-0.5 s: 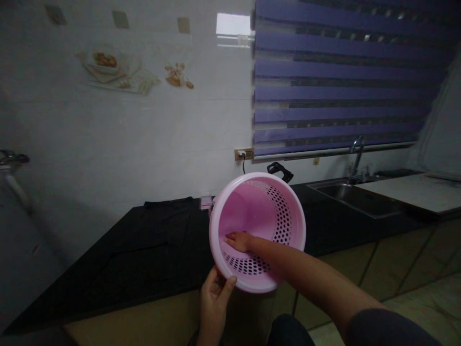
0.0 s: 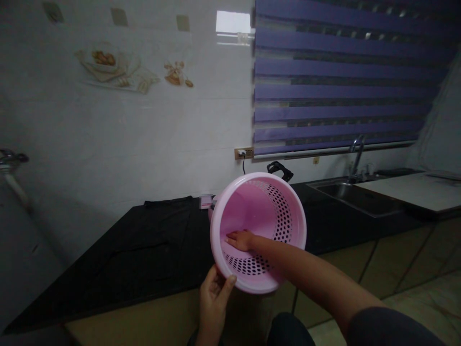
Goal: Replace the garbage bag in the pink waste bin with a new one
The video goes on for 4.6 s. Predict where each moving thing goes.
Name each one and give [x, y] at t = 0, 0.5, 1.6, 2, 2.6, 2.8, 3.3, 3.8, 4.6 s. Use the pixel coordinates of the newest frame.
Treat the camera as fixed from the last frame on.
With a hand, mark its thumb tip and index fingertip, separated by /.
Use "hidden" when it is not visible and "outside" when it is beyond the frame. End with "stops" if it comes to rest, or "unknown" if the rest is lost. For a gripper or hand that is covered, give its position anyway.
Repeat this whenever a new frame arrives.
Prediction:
left hand: [235, 270]/[230, 260] [233, 271]/[230, 264] [230, 271]/[227, 273] [228, 269]/[225, 273] [226, 269]/[223, 275] [225, 268]/[223, 274] [224, 266]/[221, 272] [223, 262]/[220, 266] [222, 252]/[220, 256]

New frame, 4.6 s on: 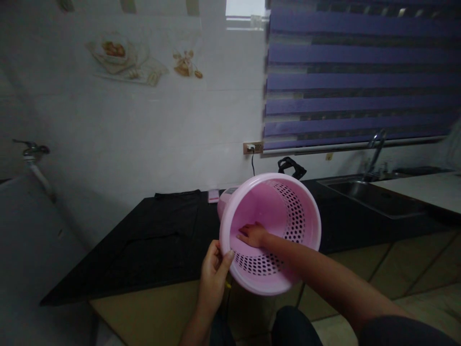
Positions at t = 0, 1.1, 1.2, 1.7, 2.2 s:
left hand: [233, 248]/[231, 251] [233, 243]/[229, 242] [235, 245]/[230, 240] [235, 243]/[229, 241] [229, 236]/[229, 246]

